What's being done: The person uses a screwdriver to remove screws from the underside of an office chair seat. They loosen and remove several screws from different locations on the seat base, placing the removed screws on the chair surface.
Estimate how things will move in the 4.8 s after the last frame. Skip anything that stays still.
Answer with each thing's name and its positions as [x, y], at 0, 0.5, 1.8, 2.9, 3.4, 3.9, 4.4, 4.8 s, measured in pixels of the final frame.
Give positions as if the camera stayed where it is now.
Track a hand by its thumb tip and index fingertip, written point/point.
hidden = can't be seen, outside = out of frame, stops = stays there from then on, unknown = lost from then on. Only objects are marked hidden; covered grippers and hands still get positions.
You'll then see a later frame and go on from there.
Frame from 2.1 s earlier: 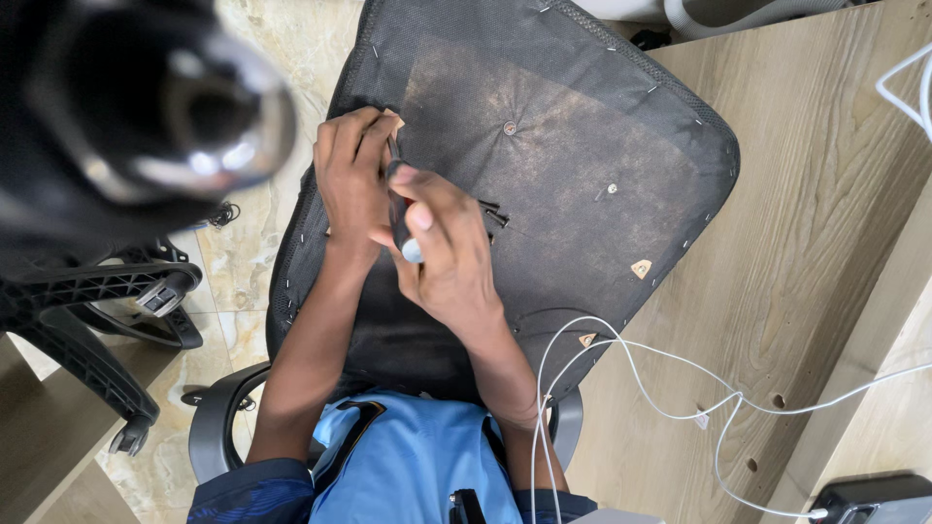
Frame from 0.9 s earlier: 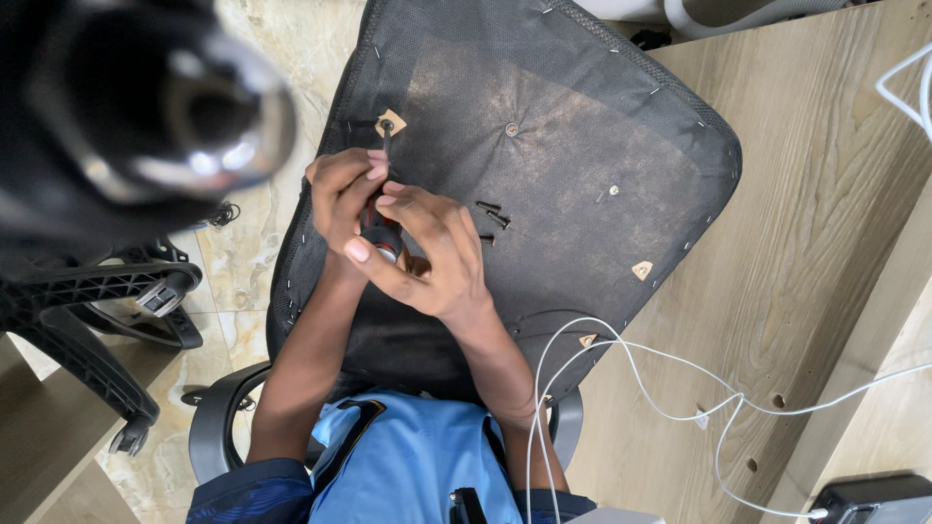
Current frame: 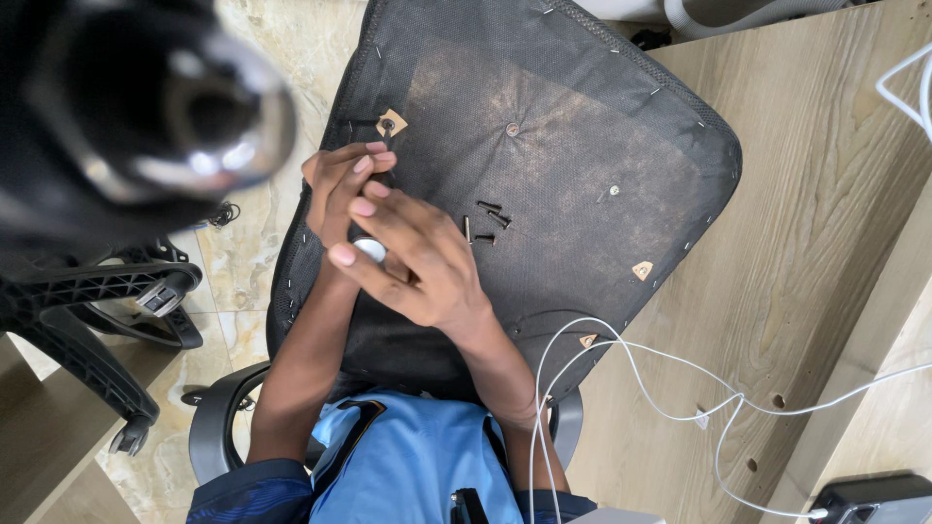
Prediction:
left hand: [388, 188]/[373, 159] [390, 207]/[373, 181] [392, 201]/[374, 175] [387, 223]/[385, 178] [389, 193]/[374, 162] [399, 197]/[371, 177] [391, 197]/[369, 174] [393, 201]/[373, 172]
right hand: [358, 253]/[333, 249] [361, 247]/[336, 245] [364, 241]/[351, 247] [366, 239]/[357, 244] [363, 252]/[356, 260] [368, 239]/[368, 253] [358, 255]/[356, 263] [363, 255]/[360, 260]

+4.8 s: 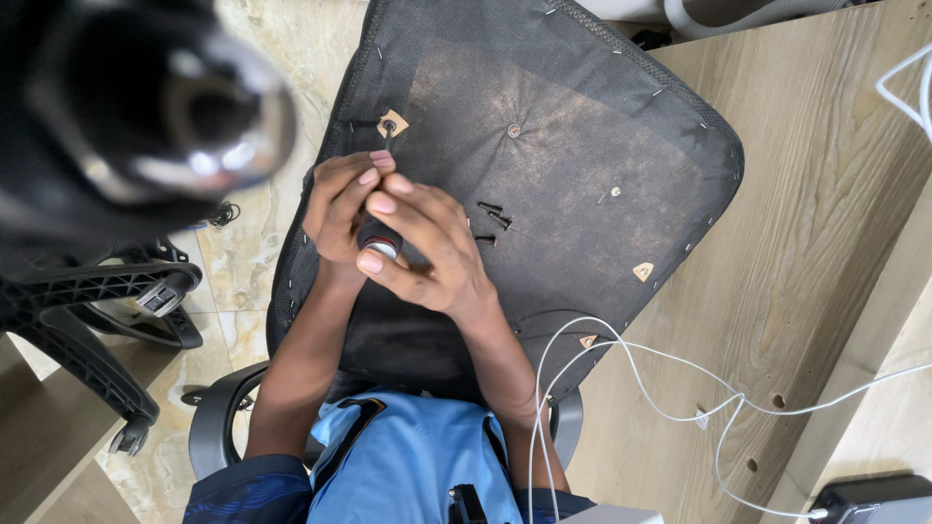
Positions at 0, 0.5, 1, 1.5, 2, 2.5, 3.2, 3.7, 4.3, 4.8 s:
black and red screwdriver: [382, 213] [381, 214] [383, 207] [413, 206] [533, 146] [498, 180] [460, 183] [388, 208] stops
left hand: [395, 200]/[375, 170] [399, 204]/[381, 176] [397, 190]/[375, 171] [390, 141]/[387, 114] [396, 130]/[394, 119] [402, 141]/[397, 120] [396, 138]/[391, 117] [402, 138]/[393, 116] [388, 229]/[394, 174] [403, 205]/[383, 178]
right hand: [365, 253]/[362, 258] [365, 248]/[362, 256] [369, 244]/[363, 249] [399, 244]/[411, 207] [567, 166]/[628, 141] [499, 205]/[568, 210] [450, 206]/[509, 215] [366, 250]/[381, 229] [381, 245]/[395, 231] [374, 259]/[373, 257]

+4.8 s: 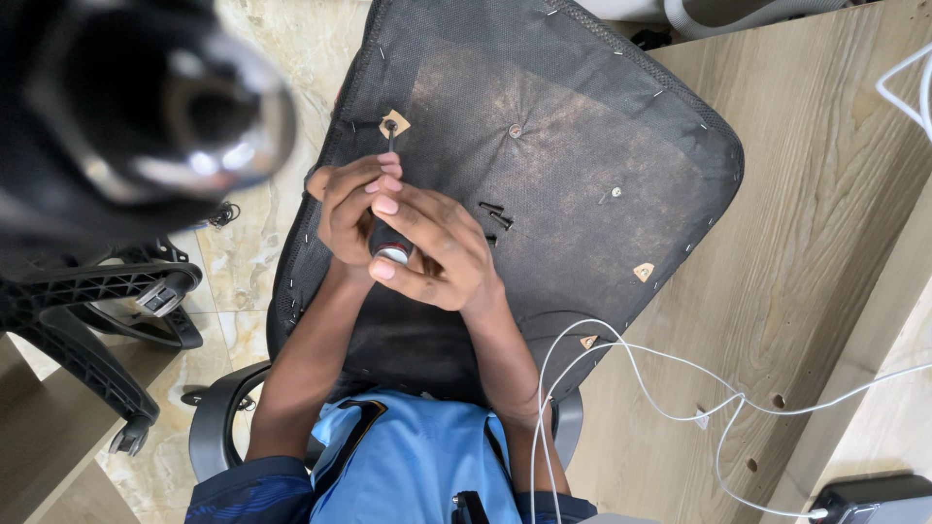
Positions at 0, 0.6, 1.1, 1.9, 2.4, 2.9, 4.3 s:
left hand: [404, 205]/[384, 177] [409, 219]/[387, 180] [401, 206]/[390, 168] [406, 193]/[390, 159] [412, 198]/[393, 170] [414, 191]/[398, 161] [419, 191]/[397, 160]
right hand: [375, 259]/[374, 257] [385, 243]/[389, 243] [372, 264]/[380, 231] [376, 245]/[372, 249] [387, 238]/[392, 238] [386, 257]/[405, 223] [387, 258]/[394, 261]

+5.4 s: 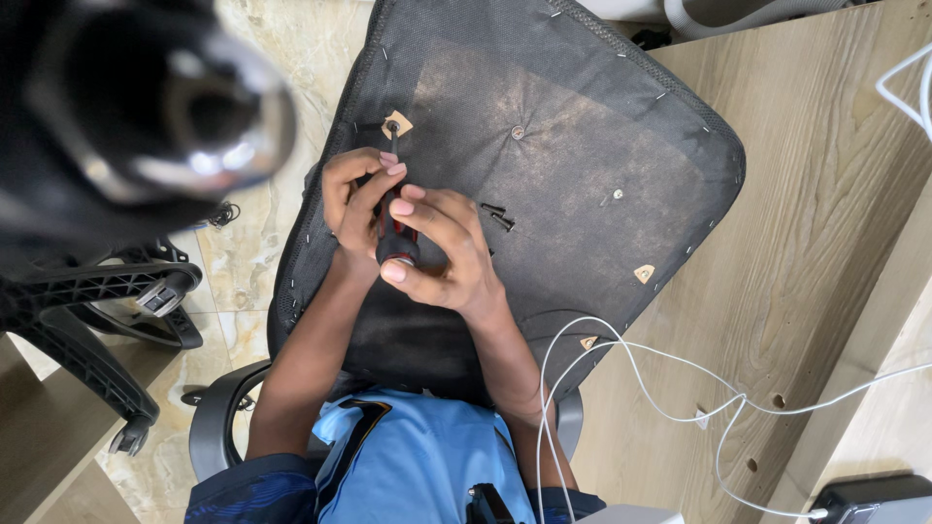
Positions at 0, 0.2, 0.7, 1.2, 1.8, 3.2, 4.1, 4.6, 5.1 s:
black and red screwdriver: [396, 218] [404, 216] [389, 203] [420, 218] [396, 218] [404, 219] [394, 228] [393, 228] [400, 225]
left hand: [418, 203]/[400, 165] [415, 189]/[383, 169] [427, 166]/[381, 138] [411, 143]/[406, 124] [427, 185]/[392, 171] [416, 208]/[387, 181] [413, 207]/[397, 176] [411, 202]/[398, 173] [425, 198]/[397, 172]
right hand: [380, 256]/[386, 261] [392, 257]/[399, 251] [372, 259]/[378, 247] [410, 251]/[425, 254] [377, 268]/[375, 264] [391, 260]/[398, 257] [373, 267]/[381, 267] [369, 262]/[373, 273] [382, 263]/[382, 265]

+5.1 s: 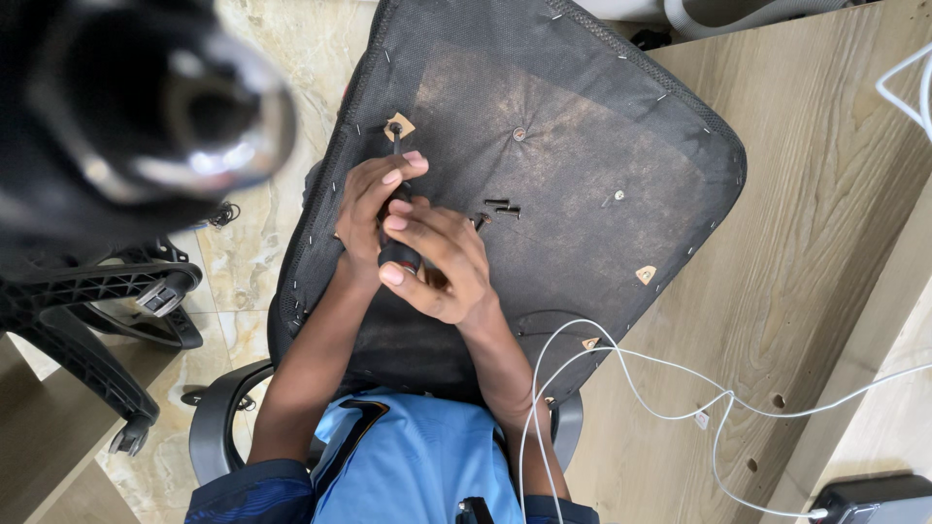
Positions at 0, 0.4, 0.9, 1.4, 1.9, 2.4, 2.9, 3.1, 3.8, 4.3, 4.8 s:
black and red screwdriver: [399, 227] [392, 227] [397, 228] [379, 227] [401, 231] [391, 237] [402, 232] [402, 230] [436, 228] [389, 243] [375, 222]
dark metal screw: [395, 128] [391, 128] [391, 129] [389, 129] [385, 129] [387, 129] [389, 128] [392, 127] [392, 130] [385, 137] [372, 133]
left hand: [424, 200]/[396, 175] [413, 207]/[389, 180] [420, 200]/[401, 177] [407, 194]/[380, 173] [415, 197]/[395, 175] [401, 223]/[393, 195] [411, 208]/[399, 179] [400, 232]/[402, 185] [439, 218]/[413, 188] [382, 259]/[390, 199] [386, 200]/[366, 178]
right hand: [381, 265]/[381, 268] [387, 260]/[396, 262] [379, 258]/[397, 233] [379, 282]/[383, 225] [375, 259]/[374, 268] [373, 272]/[396, 239] [380, 271]/[396, 246] [378, 250]/[381, 267] [420, 242]/[453, 227] [368, 273]/[388, 294] [360, 262]/[364, 270]

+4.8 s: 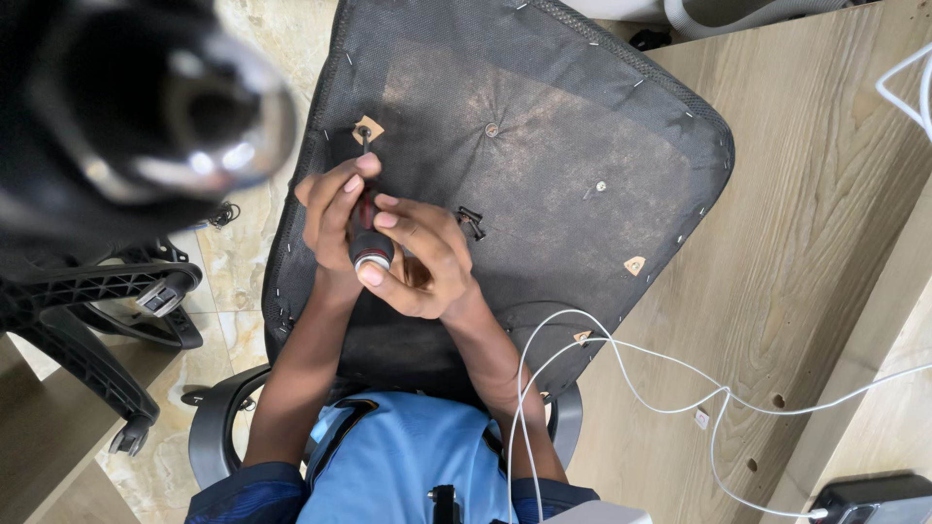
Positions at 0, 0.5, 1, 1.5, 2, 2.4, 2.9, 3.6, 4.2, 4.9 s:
black and red screwdriver: [368, 220] [345, 226] [370, 233] [377, 237] [512, 167] [527, 149] [484, 173] [436, 188] [380, 216] [360, 230]
dark metal screw: [364, 131] [358, 129] [364, 130] [365, 132] hidden hidden hidden [384, 134] [370, 130] [371, 128]
left hand: [380, 199]/[360, 176] [381, 206]/[343, 187] [387, 221]/[362, 196] [376, 243]/[366, 196] [387, 141]/[377, 122] [379, 132]/[381, 124] [379, 142]/[379, 121] [371, 141]/[381, 125] [402, 176]/[373, 147] [368, 218]/[343, 195]
right hand: [353, 260]/[357, 268] [324, 277]/[328, 282] [366, 273]/[378, 246] [357, 265]/[377, 274] [535, 190]/[597, 179] [567, 167]/[612, 147] [495, 198]/[559, 196] [426, 211]/[475, 212] [366, 249]/[376, 265] [337, 275]/[354, 234]

